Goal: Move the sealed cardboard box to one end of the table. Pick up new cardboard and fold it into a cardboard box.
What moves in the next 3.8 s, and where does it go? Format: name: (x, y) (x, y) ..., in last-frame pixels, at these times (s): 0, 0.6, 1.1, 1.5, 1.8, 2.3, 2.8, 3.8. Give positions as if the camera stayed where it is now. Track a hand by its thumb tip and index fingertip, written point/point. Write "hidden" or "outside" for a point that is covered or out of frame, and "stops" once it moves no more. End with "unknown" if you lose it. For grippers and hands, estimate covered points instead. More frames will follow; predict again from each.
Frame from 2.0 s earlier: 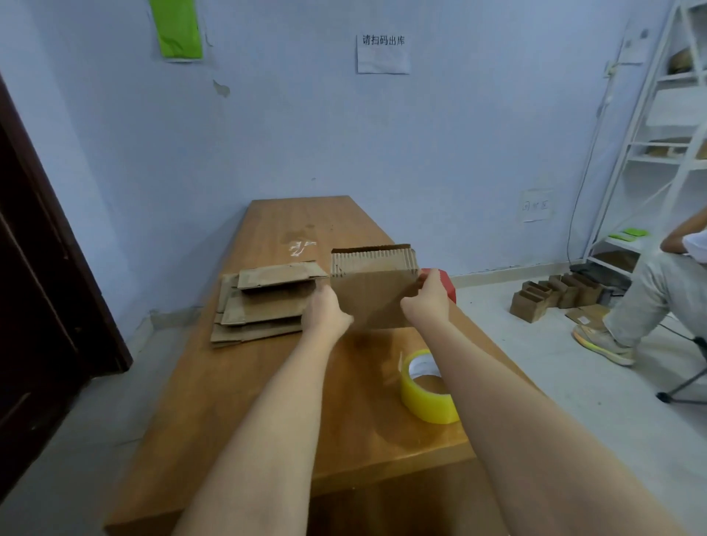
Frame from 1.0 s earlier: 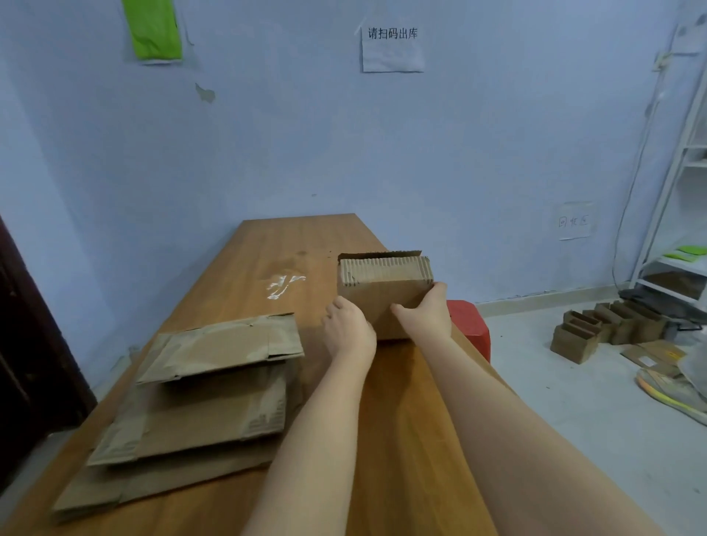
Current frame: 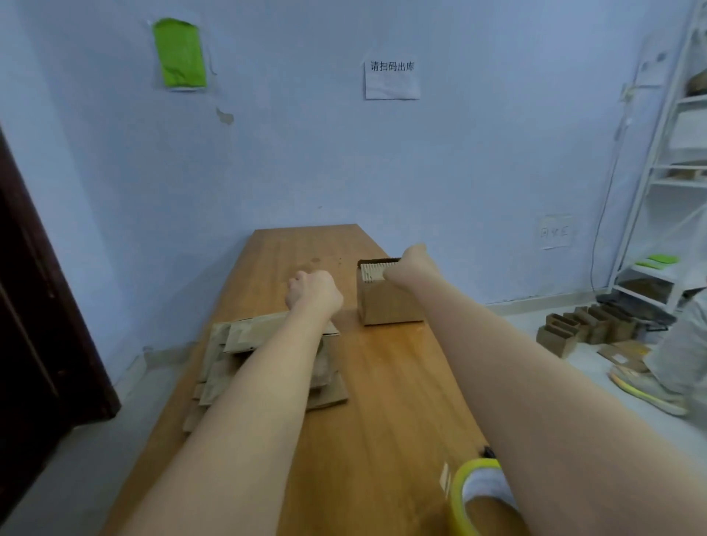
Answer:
foldable brown cardboard carton: (265, 330) (276, 329) (280, 333) (278, 334) (293, 367) (296, 383) (289, 402) (260, 474)
left hand: (321, 290)/(315, 285) (243, 323)/(221, 328) (239, 345)/(221, 326) (244, 341)/(193, 331) (256, 344)/(190, 331) (223, 386)/(196, 351) (232, 386)/(168, 376) outside/(207, 426)
right hand: (398, 273)/(414, 257) (304, 307)/(330, 299) (318, 326)/(331, 313) (335, 298)/(342, 280) (360, 289)/(362, 272) (372, 291)/(373, 286) (352, 378)/(363, 372) (320, 496)/(344, 397)

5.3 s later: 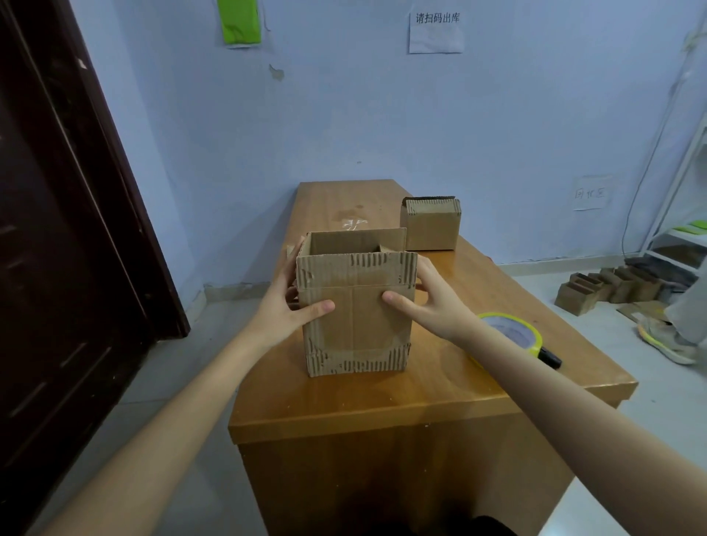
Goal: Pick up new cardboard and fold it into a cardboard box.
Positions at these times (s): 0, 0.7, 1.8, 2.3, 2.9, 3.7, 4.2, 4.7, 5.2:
foldable brown cardboard carton: (357, 304) (358, 303) (362, 309) (362, 315) (361, 283) (374, 280) (373, 318) stops
left hand: (342, 298)/(305, 233) (337, 295)/(318, 246) (317, 264)/(319, 235) (322, 265)/(318, 265) (321, 261)/(323, 251) (332, 326)/(303, 267) (338, 341)/(311, 273) (350, 318)/(336, 259) (351, 321)/(345, 288)
right hand: (383, 291)/(385, 257) (384, 288)/(381, 264) (404, 265)/(402, 235) (393, 259)/(399, 264) (398, 257)/(397, 253) (395, 301)/(404, 289) (394, 369)/(398, 298) (404, 334)/(416, 272) (423, 303)/(402, 295)

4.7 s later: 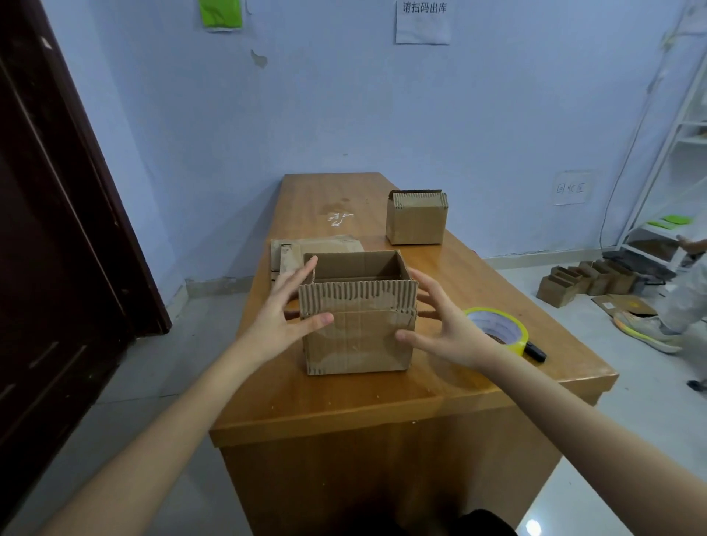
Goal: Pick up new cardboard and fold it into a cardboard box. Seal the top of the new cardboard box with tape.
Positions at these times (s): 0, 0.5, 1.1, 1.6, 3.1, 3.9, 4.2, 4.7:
foldable brown cardboard carton: (358, 314) (358, 316) (358, 320) (358, 321) (363, 324) (370, 323) stops
yellow tape roll: (494, 335) (494, 335) (494, 335) (494, 335) (494, 335) (392, 239) (373, 242) (372, 246)
left hand: (336, 316)/(321, 254) (337, 319)/(331, 285) (315, 294)/(315, 259) (319, 293)/(311, 258) (351, 310)/(351, 281) (337, 279)/(364, 283) (340, 294)/(360, 279) (329, 246)/(339, 261)
right hand: (392, 331)/(403, 267) (410, 300)/(389, 291) (402, 295)/(398, 282) (392, 293)/(391, 250) (468, 354)/(480, 290) (400, 219)/(389, 231) (387, 216)/(366, 231) (386, 214)/(367, 231)

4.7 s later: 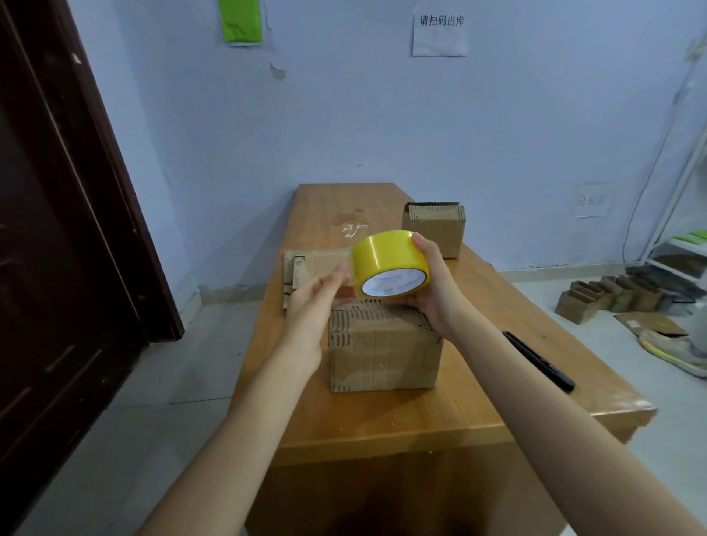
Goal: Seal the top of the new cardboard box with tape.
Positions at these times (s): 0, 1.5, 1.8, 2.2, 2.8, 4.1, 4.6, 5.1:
yellow tape roll: (390, 265) (377, 275) (372, 279) (368, 281) stops
left hand: (345, 263)/(354, 279) (318, 280)/(323, 299) (314, 293)/(315, 318) (311, 303)/(317, 323) (320, 336)/(315, 347) (332, 318)/(327, 307) (337, 315)/(328, 306) (352, 319)/(332, 306)
right hand: (405, 232)/(384, 247) (394, 260)/(406, 264) (387, 274)/(399, 263) (390, 272)/(394, 275) (385, 275)/(389, 273) (383, 282)/(378, 258) (376, 278)/(380, 276) (382, 265)/(376, 257)

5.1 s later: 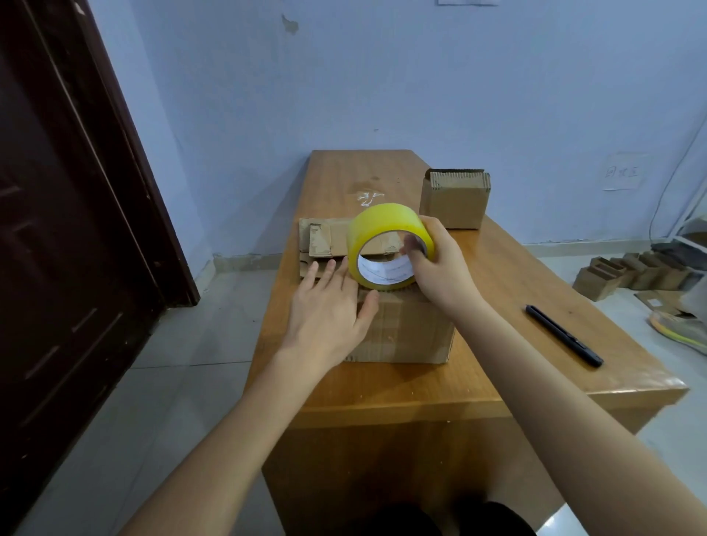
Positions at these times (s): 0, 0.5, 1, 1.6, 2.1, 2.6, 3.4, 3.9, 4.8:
yellow tape roll: (390, 248) (413, 247) (411, 245) (439, 247) (430, 248) (425, 249) (462, 249) (436, 216) (434, 232)
left hand: (374, 287)/(352, 274) (376, 286)/(355, 260) (380, 287)/(352, 262) (380, 276)/(349, 226) (409, 292)/(379, 258) (430, 290)/(381, 247) (421, 282)/(398, 241) (420, 273)/(420, 252) (392, 260)/(395, 255)
right hand: (407, 232)/(400, 223) (438, 239)/(427, 211) (429, 245)/(433, 250) (454, 244)/(450, 242) (439, 246)/(445, 253) (436, 253)/(435, 257) (470, 248)/(469, 241) (454, 205)/(447, 207) (450, 238)/(455, 238)

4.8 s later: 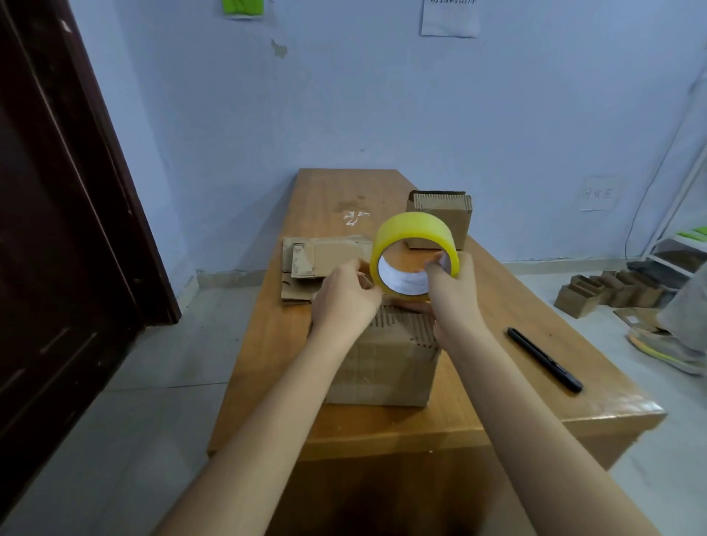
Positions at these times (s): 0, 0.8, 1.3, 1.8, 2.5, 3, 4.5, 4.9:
yellow tape roll: (414, 256) (399, 266) (382, 273) (388, 266) (370, 280) (372, 279) (397, 278) (395, 277)
left hand: (373, 284)/(375, 280) (314, 295)/(314, 288) (301, 310)/(291, 308) (298, 272)/(286, 278) (307, 314)/(312, 335) (349, 315)/(305, 290) (376, 329)/(329, 303) (381, 327)/(326, 273)
right hand: (430, 263)/(435, 264) (418, 265)/(413, 262) (406, 267)/(407, 264) (409, 257)/(411, 262) (391, 275)/(399, 276) (393, 273)/(400, 275) (420, 275)/(414, 264) (412, 280)/(417, 277)

